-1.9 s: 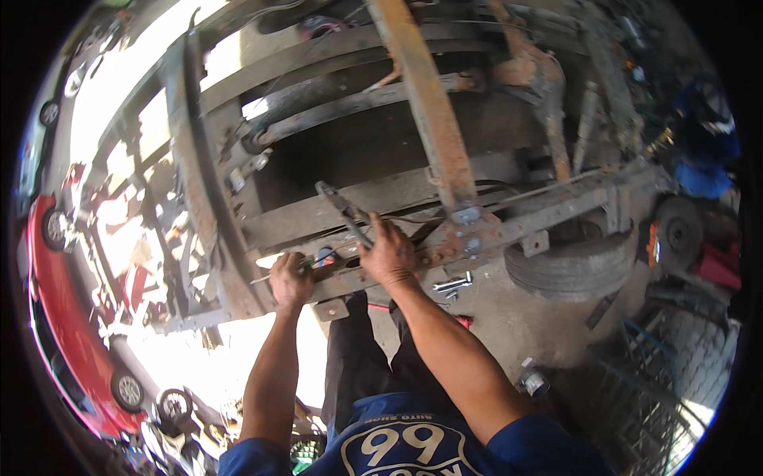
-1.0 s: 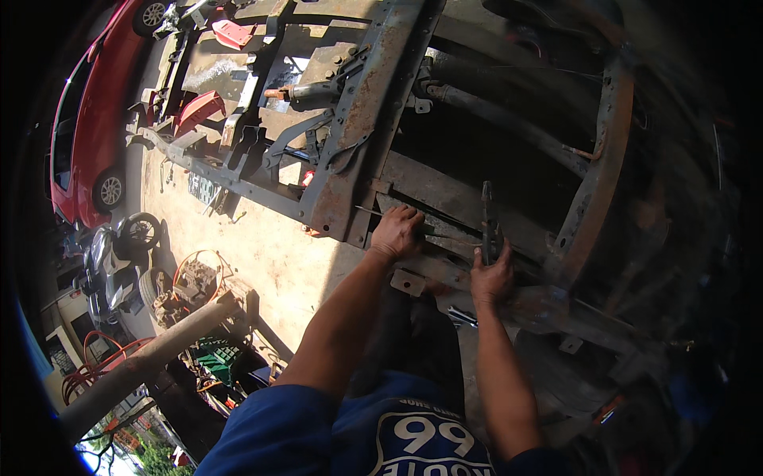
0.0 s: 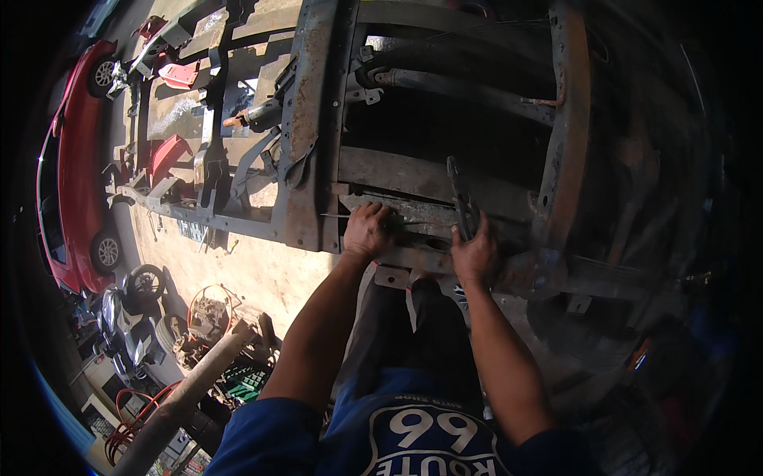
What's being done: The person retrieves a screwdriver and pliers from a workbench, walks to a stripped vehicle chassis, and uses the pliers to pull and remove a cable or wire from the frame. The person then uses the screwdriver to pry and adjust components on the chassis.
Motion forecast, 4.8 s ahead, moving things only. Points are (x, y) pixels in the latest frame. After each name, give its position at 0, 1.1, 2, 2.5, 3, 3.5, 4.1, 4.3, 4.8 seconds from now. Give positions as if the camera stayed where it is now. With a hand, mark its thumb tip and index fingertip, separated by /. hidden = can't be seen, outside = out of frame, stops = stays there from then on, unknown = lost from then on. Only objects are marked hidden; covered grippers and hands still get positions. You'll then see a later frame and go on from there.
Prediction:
dark metal pliers: (461, 196) (463, 199) (449, 195) (457, 196) (480, 202) (428, 227) (405, 183) (387, 168) (381, 158)
green-handled screwdriver: (376, 219) (256, 166) (259, 177) (324, 285) (305, 296) (304, 262) (386, 234) (392, 209) (392, 195)
left hand: (392, 229)/(388, 215) (263, 164)/(253, 174) (265, 192)/(255, 189) (337, 284)/(328, 292) (313, 293)/(315, 299) (311, 261)/(316, 275) (391, 200)/(399, 201) (368, 163)/(388, 167) (373, 148)/(385, 155)
right hand: (457, 231)/(482, 211) (458, 232)/(486, 214) (448, 233)/(479, 211) (452, 229)/(479, 211) (479, 233)/(500, 214) (432, 253)/(450, 230) (417, 212)/(425, 190) (402, 193)/(402, 170) (400, 178)/(395, 164)

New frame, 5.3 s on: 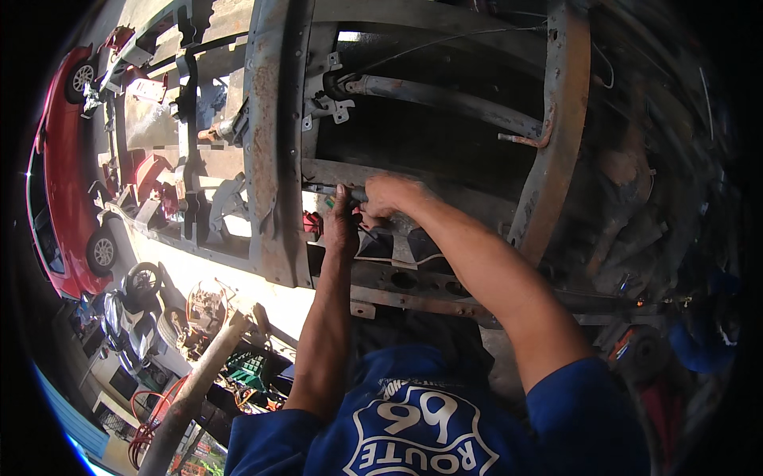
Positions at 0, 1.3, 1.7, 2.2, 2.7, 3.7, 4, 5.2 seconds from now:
dark metal pliers: (346, 193) (340, 202) (348, 192) (348, 182) (333, 200) (347, 190) (342, 194) (339, 231)
green-handled screwdriver: (356, 223) (334, 211) (351, 201) (352, 193) (340, 211) (264, 236) (272, 210) (286, 220)
thin dark cable: (435, 42) (435, 42) (435, 42) (435, 42) (435, 42) (435, 42) (435, 42) (409, 66)
left hand: (337, 185)/(350, 186) (347, 191)/(359, 194) (352, 179)/(367, 190) (347, 167)/(361, 172) (352, 200)/(356, 212) (257, 218)/(269, 213) (273, 200)/(270, 203) (295, 222)/(291, 220)
right hand: (374, 212)/(376, 199) (369, 234)/(373, 223) (375, 216)/(382, 206) (372, 196)/(384, 184) (371, 241)/(370, 237) (370, 221)/(381, 204) (368, 219)/(380, 202) (374, 254)/(375, 227)

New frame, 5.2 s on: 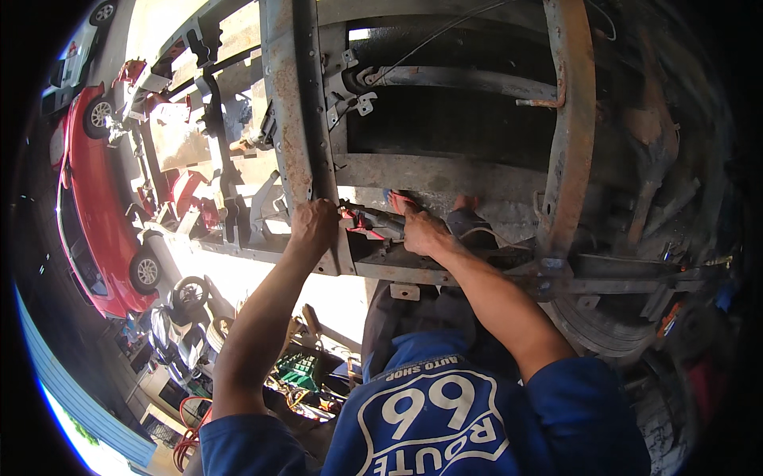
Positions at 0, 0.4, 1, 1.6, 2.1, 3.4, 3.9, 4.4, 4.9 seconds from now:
dark metal pliers: (377, 217) (401, 189) (490, 200) (513, 208) (499, 267) (502, 239) (510, 251) (374, 288) (356, 230)
green-handled screwdriver: (324, 211) (333, 174) (349, 115) (436, 222) (370, 323) (376, 345) (336, 329) (311, 321) (328, 333)
thin dark cable: (417, 49) (420, 47) (432, 42) (432, 42) hidden hidden hidden hidden hidden
left hand: (332, 212)/(329, 211) (358, 212)/(352, 209) (375, 128)/(361, 121) (437, 236)/(426, 233) (372, 324)/(370, 326) (380, 349)/(377, 346) (339, 335)/(340, 332) (313, 323)/(314, 323) (327, 333)/(332, 333)
right hand: (414, 236)/(412, 210) (428, 204)/(426, 187) (500, 233)/(502, 205) (514, 247)/(520, 223) (506, 296)/(513, 266) (506, 269)/(514, 250) (494, 272)/(508, 265) (372, 311)/(399, 287) (373, 252)/(372, 221)

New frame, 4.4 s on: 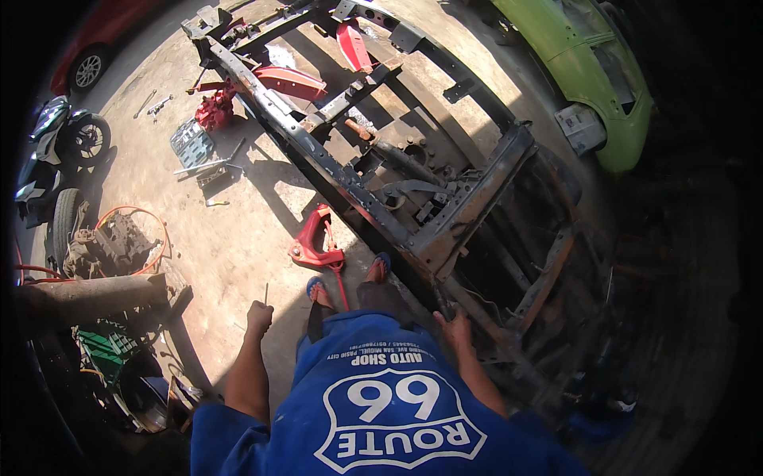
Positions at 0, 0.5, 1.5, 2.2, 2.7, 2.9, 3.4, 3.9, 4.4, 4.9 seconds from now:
dark metal pliers: (444, 300) (435, 261) (410, 205) (322, 134) (320, 143) (321, 143) hidden hidden hidden hidden
green-handled screwdriver: (265, 305) (282, 330) (417, 216) (435, 197) (431, 185) (433, 186) (405, 186) (405, 187) (390, 190) (400, 199)
left hand: (270, 308)/(264, 310) (285, 328)/(283, 332) (421, 211)/(412, 213) (330, 135)/(325, 131) (325, 141)/(318, 142) stops
right hand: (435, 314)/(457, 308) (438, 281)/(455, 264) (416, 221)/(418, 216) (429, 201)/(437, 201) (428, 189)/(434, 187) (429, 189)/(435, 186) (404, 182)/(407, 187) (404, 183)/(405, 187) (397, 189)/(399, 192) (396, 202)/(404, 209)

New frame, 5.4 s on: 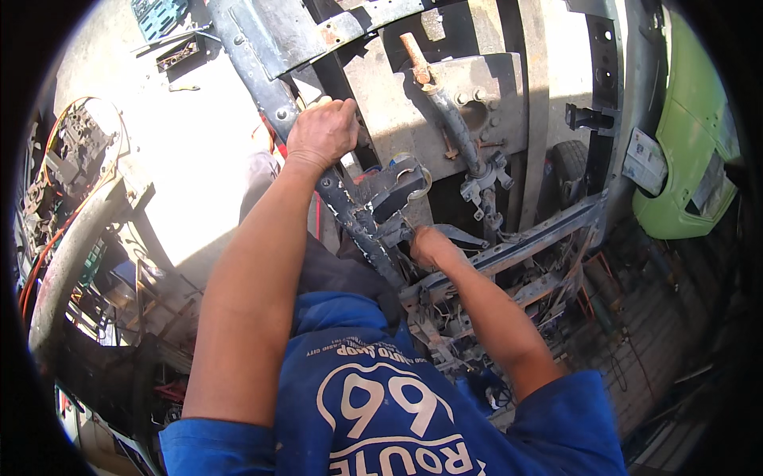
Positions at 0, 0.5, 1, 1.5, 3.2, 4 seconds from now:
green-handled screwdriver: (412, 231) (417, 224) (415, 224) (413, 221) (441, 224) (422, 205)
right hand: (410, 250)/(411, 244) (421, 228)/(427, 230) (421, 228)/(425, 226) (419, 222)/(422, 223) (429, 198)/(425, 190) (410, 194)/(406, 200)

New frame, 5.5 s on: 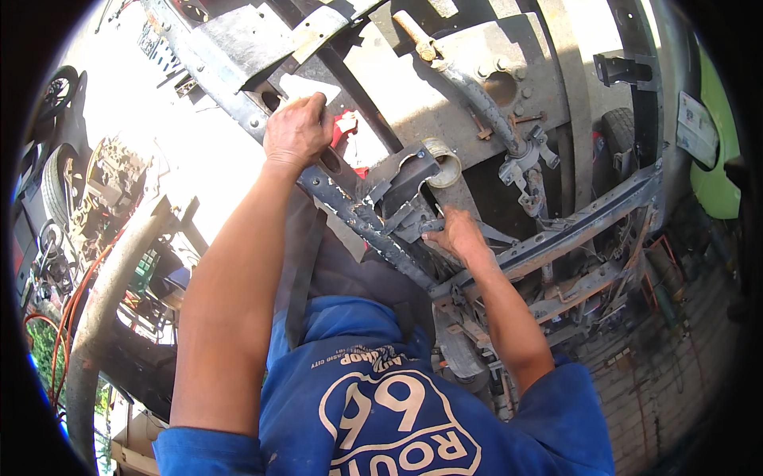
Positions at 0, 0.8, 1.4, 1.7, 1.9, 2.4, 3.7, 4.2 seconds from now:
green-handled screwdriver: (438, 207) (442, 219) (463, 278) (433, 236) (424, 244) (430, 256) (460, 201) (453, 209)
curved gray metal lever arm: (459, 225) (451, 232) (480, 214) (481, 213) (480, 209) (474, 213) (460, 213) (460, 213)
left hand: (326, 112)/(316, 110) (330, 109)/(322, 106) (329, 107)/(318, 105) (329, 108)/(318, 105) (331, 106)/(321, 103) (337, 109)/(329, 105) stops
right hand: (424, 237)/(442, 215) (431, 240)/(440, 223) (459, 241)/(455, 242) (465, 198)/(449, 206) (436, 192)/(441, 211) (439, 203)/(440, 219) (473, 202)/(461, 200) (459, 207)/(466, 202)

